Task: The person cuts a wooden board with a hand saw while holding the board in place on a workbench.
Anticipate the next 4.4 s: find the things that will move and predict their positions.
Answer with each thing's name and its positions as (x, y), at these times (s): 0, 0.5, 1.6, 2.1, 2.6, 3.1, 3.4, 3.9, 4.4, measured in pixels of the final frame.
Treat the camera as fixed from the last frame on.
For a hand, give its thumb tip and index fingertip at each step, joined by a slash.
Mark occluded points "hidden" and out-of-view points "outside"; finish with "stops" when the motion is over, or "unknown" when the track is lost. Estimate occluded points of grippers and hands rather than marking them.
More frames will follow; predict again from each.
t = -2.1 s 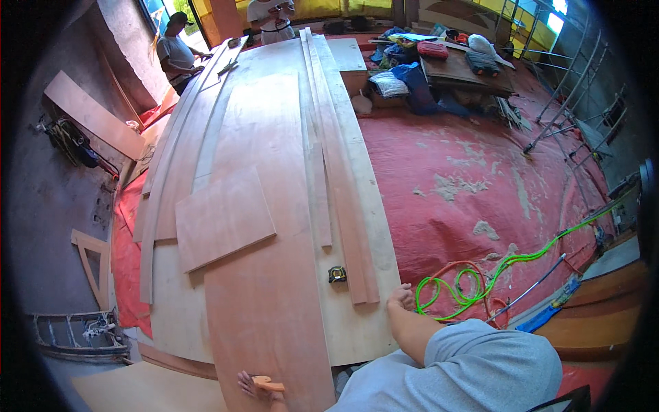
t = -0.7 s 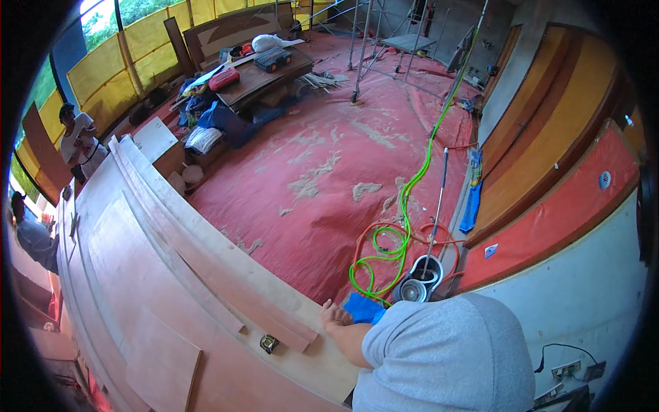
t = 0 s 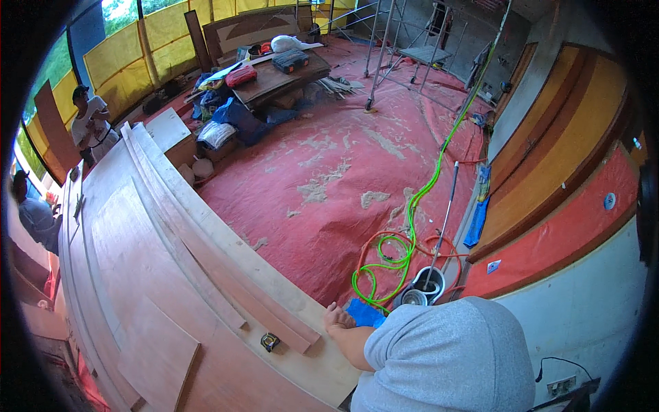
right hand: (328, 297)/(330, 313) (328, 298)/(330, 312) (336, 295)/(340, 309) (335, 292)/(341, 303) (331, 295)/(337, 306) (319, 299)/(321, 291) (313, 399)/(310, 398) outside outside

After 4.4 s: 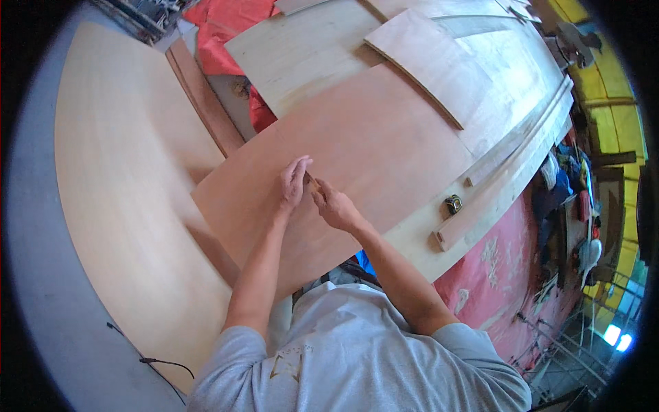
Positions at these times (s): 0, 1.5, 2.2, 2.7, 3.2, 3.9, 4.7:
hand saw with orange handle: (315, 185) (325, 201) (317, 195) (332, 204) (314, 183) (332, 202) (318, 187)
left hand: (299, 158)/(305, 154) (378, 231)/(379, 225) (370, 211)/(372, 205) (389, 225)/(384, 224) (362, 190)/(363, 189) (380, 211)/(379, 212) (373, 208)/(370, 206)
right hand: (315, 189)/(316, 178) (350, 247)/(354, 246) (348, 240)/(345, 237) (361, 253)/(356, 240) (338, 222)/(340, 222) (354, 240)/(352, 234) (351, 235)/(353, 231)

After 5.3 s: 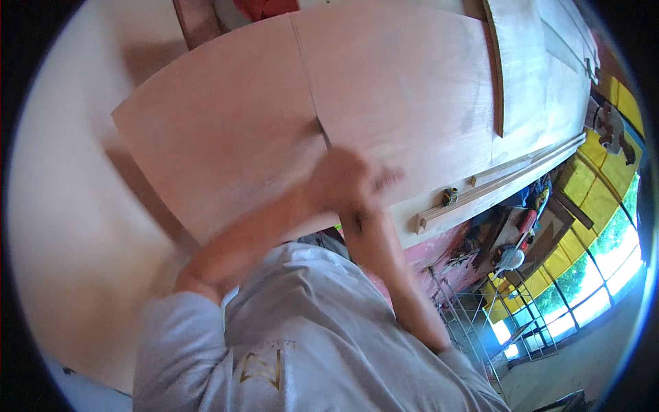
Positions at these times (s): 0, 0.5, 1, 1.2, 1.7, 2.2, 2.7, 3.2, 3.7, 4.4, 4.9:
hand saw with orange handle: (326, 139) (348, 182) (330, 118) (341, 175) (338, 156) (332, 130) (344, 183) (342, 162) (328, 129) (331, 129) (339, 170)
left hand: (395, 195)/(390, 180) (418, 239)/(411, 226) (404, 192)/(391, 178) (414, 223)/(400, 213) (407, 205)/(390, 197) (402, 188)/(383, 185) (416, 243)/(407, 227) (407, 212)/(393, 200) (398, 181)/(381, 180) (404, 173)/(378, 178) (410, 227)/(410, 217)
right hand: (349, 218)/(348, 207) (365, 254)/(364, 241) (348, 209)/(347, 191) (362, 247)/(357, 228) (355, 230)/(351, 216) (347, 218)/(347, 209) (369, 259)/(364, 236) (357, 234)/(357, 226) (344, 207)/(347, 205) (348, 208)/(349, 203) (359, 246)/(355, 237)

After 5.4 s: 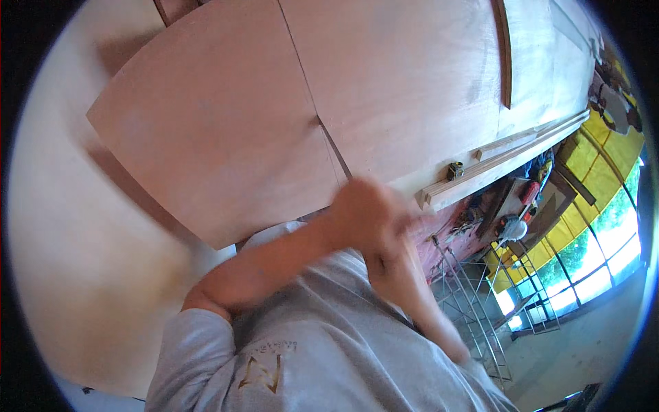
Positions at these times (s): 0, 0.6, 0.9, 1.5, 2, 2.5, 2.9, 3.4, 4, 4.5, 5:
hand saw with orange handle: (340, 159) (329, 141) (330, 114) (339, 154) (325, 110) (337, 169) (343, 173) (329, 146) (332, 172) (344, 162) (344, 147)
left hand: (411, 209)/(393, 202) (407, 191)/(395, 189) (402, 165)/(379, 166) (404, 202)/(389, 195) (398, 161)/(383, 159) (407, 221)/(396, 212) (413, 226)/(402, 221) (407, 211)/(388, 210) (406, 216)/(387, 209) (363, 127)/(344, 142) (355, 97)/(339, 119)
right hand: (360, 232)/(358, 212) (359, 220)/(351, 206) (351, 198)/(347, 184) (356, 229)/(350, 212) (344, 191)/(345, 188) (363, 244)/(358, 227) (361, 248)/(354, 233) (354, 213)/(352, 205) (355, 243)/(353, 239) (330, 161)/(336, 142) (320, 150)/(326, 129)

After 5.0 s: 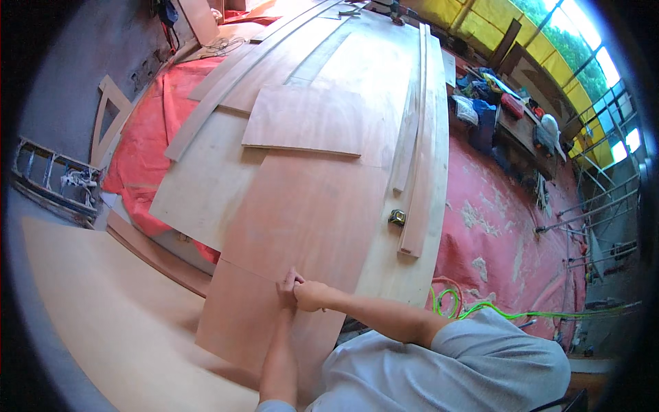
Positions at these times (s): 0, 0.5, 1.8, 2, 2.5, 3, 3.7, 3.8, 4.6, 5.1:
hand saw with orange handle: (295, 288) (297, 289) (309, 298) stops
left hand: (292, 266)/(303, 279) (266, 265)/(249, 260) (249, 262)/(229, 263) (250, 263)/(230, 263) (257, 256)/(237, 255) (247, 263)/(226, 264) stops
right hand: (303, 299)/(302, 289) (297, 296)/(299, 286) (434, 268)/(424, 282) (437, 269)/(424, 283) (439, 275)/(429, 288) (435, 272)/(422, 287) stops

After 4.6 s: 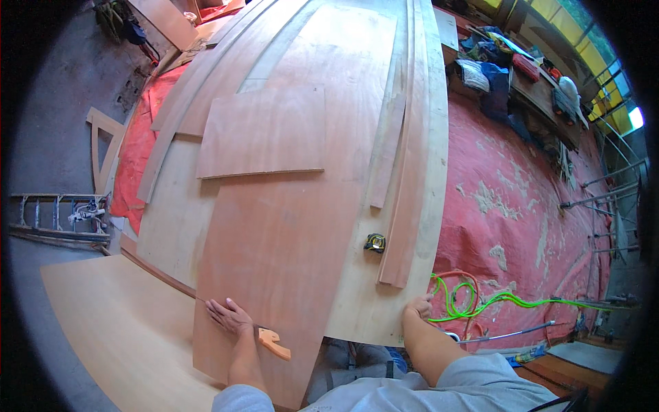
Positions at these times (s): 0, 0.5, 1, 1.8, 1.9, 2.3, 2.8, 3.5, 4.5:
left hand: (226, 297)/(209, 298) (227, 297)/(209, 298) (228, 298)/(210, 299) (228, 297)/(210, 298) (230, 293)/(213, 293) (229, 295)/(211, 297) (231, 292)/(212, 294) (235, 289)/(218, 290) (202, 274)/(208, 283)
right hand: (431, 290)/(421, 304) (432, 289)/(422, 303) (433, 290)/(423, 304) (431, 288)/(424, 298) (433, 286)/(423, 298) (433, 286)/(421, 298) (431, 279)/(427, 286) (278, 344)/(271, 326) (308, 356)/(296, 341)

